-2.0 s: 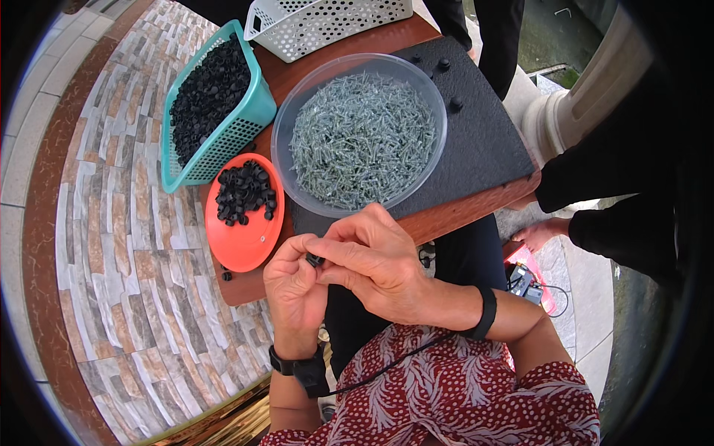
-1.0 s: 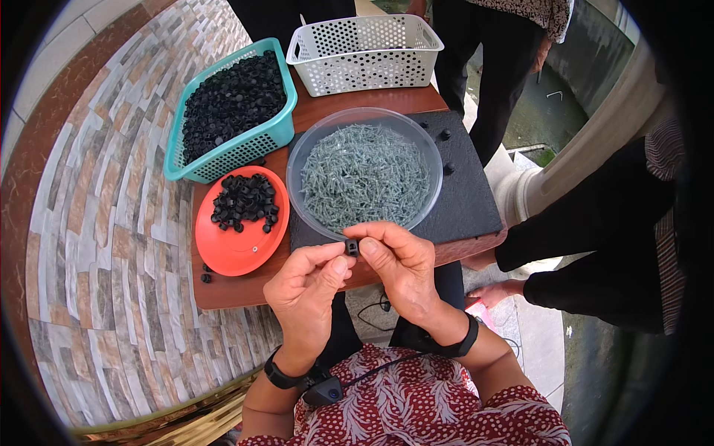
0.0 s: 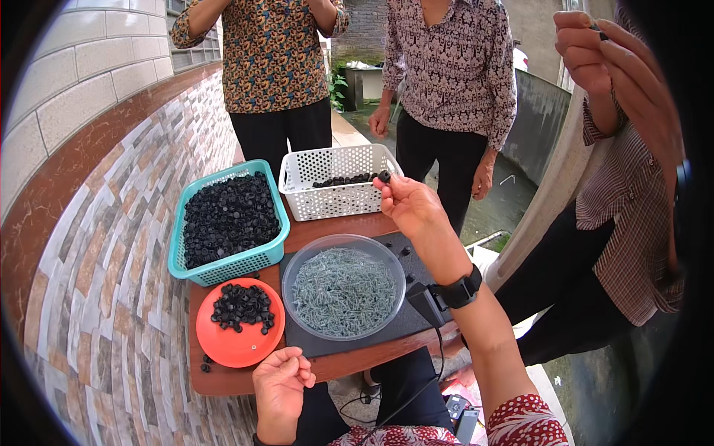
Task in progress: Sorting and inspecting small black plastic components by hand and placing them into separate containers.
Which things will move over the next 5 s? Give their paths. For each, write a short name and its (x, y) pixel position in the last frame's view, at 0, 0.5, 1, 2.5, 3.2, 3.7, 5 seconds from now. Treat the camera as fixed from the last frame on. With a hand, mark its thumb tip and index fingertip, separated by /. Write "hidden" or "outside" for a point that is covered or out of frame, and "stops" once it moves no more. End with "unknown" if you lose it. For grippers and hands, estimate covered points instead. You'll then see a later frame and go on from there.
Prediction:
black plastic wheel assembly: (384, 176) (420, 152) hidden hidden hidden hidden hidden
black plastic disc with hole: hidden hidden hidden hidden hidden (239, 334) (325, 342)
left hand: (292, 358)/(295, 351) (238, 368)/(239, 362) (226, 337)/(214, 326) (236, 328)/(232, 321) (227, 334)/(224, 329) (234, 336)/(235, 330) (318, 341)/(325, 337)
right hand: (392, 175)/(387, 176) (418, 152)/(418, 155) (417, 149)/(418, 154) (397, 277)/(393, 274) (385, 284)/(380, 270) (372, 196)/(387, 171) (364, 305)/(364, 301)

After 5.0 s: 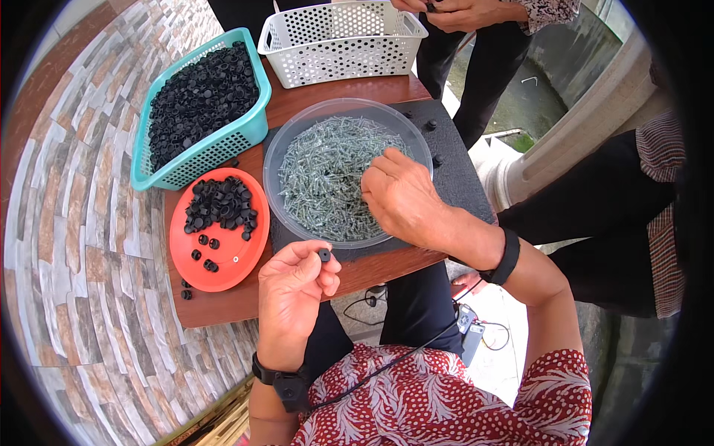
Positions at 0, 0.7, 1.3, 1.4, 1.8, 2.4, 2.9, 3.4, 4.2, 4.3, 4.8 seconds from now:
black plastic disc with hole: (324, 255) (336, 228) hidden hidden hidden (353, 191) (364, 188) (363, 188) (367, 184) (367, 184) (355, 181)
small grey pin: hidden (371, 184) (369, 182) (362, 184) (364, 183) (366, 182) (368, 181) (369, 183) (360, 180) (359, 179) (355, 177)
left hand: (314, 254)/(324, 246) (327, 227)/(336, 218) (349, 202)/(356, 202) (354, 198)/(360, 200) (352, 199)/(354, 201) (343, 191)/(351, 183) (354, 193)/(356, 182) (357, 192)/(357, 182) (360, 186)/(363, 176) (360, 184)/(363, 175) (346, 186)/(352, 175)
right hand: (378, 197)/(377, 192) (377, 189)/(381, 183) (376, 183)/(371, 171) (371, 185)/(365, 173) (366, 186)/(364, 177) (382, 181)/(381, 170) (378, 184)/(378, 169) (379, 190)/(382, 175) (387, 190)/(379, 175) (387, 189)/(379, 174) (407, 184)/(406, 158)

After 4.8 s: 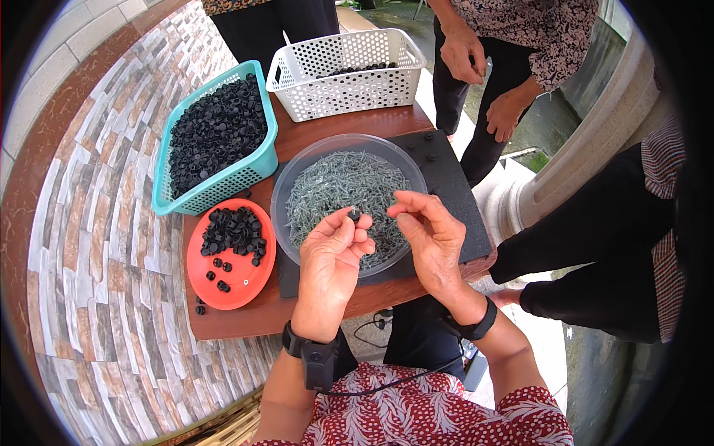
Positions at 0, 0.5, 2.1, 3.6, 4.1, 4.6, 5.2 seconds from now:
black plastic disc with hole: (354, 215) (342, 302) (356, 248) (399, 220) (399, 220) (386, 210) (393, 204)
small grey pin: (354, 212) (344, 299) (359, 246) (400, 222) (398, 221) (383, 209) (391, 203)
black plastic cap: (226, 266) (226, 266) (379, 264) (424, 237) (430, 232) (417, 222) (423, 216)
left hand: (346, 220)/(351, 209) (327, 302)/(336, 291) (345, 251)/(347, 238) (390, 218)/(389, 212) (390, 218)/(389, 208) (378, 210)/(378, 198) (385, 203)/(381, 193)
right hand: (404, 218)/(402, 194) (317, 235)/(305, 231) (381, 279)/(382, 251) (420, 254)/(409, 214) (427, 248)/(414, 210) (412, 236)/(402, 202) (416, 233)/(408, 197)

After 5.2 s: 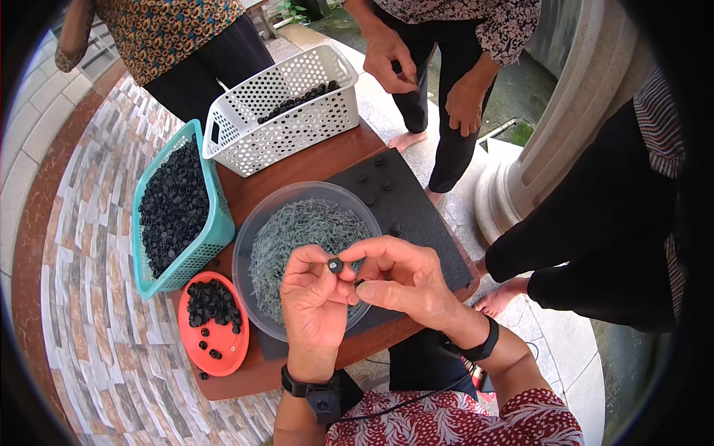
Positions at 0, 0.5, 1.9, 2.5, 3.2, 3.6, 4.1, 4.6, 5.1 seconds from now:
black plastic disc with hole: (335, 265) (339, 261) (309, 261) (310, 263) (319, 282) (329, 285) (339, 286) (352, 286) (353, 281)
small grey pin: (332, 265) (336, 261) (307, 262) (308, 264) (317, 282) (330, 283) (341, 285) (354, 281) hidden
black plastic cap: (359, 283) (362, 278) (338, 315) (337, 318) (368, 283) (356, 279) (358, 285) (368, 280) (364, 278)
left hand: (325, 268)/(321, 256) (329, 262)/(326, 251) (304, 270)/(301, 259) (302, 271)/(303, 263) (307, 289)/(306, 279) (319, 290)/(317, 281) (326, 289)/(325, 282) (338, 288)/(335, 279) (350, 288)/(334, 272)
right hand: (362, 296)/(346, 257) (363, 288)/(351, 255) (343, 327)/(328, 267) (341, 329)/(331, 267) (369, 295)/(363, 272) (358, 294)/(360, 271) (363, 300)/(364, 273) (375, 294)/(374, 263) (370, 291)/(372, 255)

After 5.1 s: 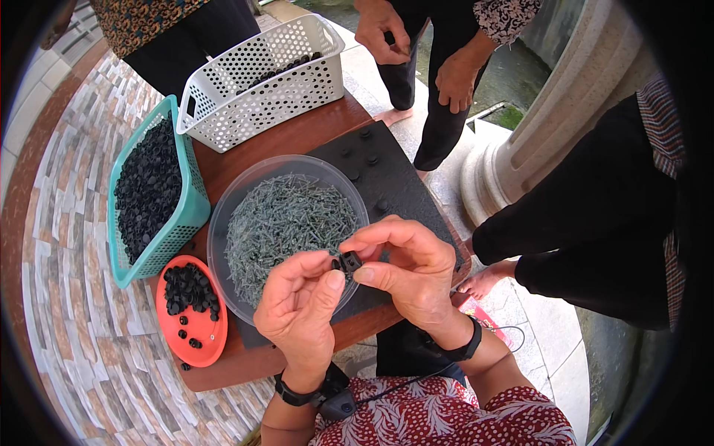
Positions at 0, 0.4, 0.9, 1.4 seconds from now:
black plastic disc with hole: (338, 265) (346, 252) (340, 241) (336, 236)
black plastic cap: (350, 262) (356, 248) (350, 238) (346, 232)
left hand: (334, 273)/(316, 255) (347, 262)/(328, 243) (339, 250)/(325, 231) (334, 243)/(324, 227)
right hand: (356, 276)/(358, 237) (363, 261)/(367, 219) (356, 250)/(360, 210) (351, 247)/(355, 208)

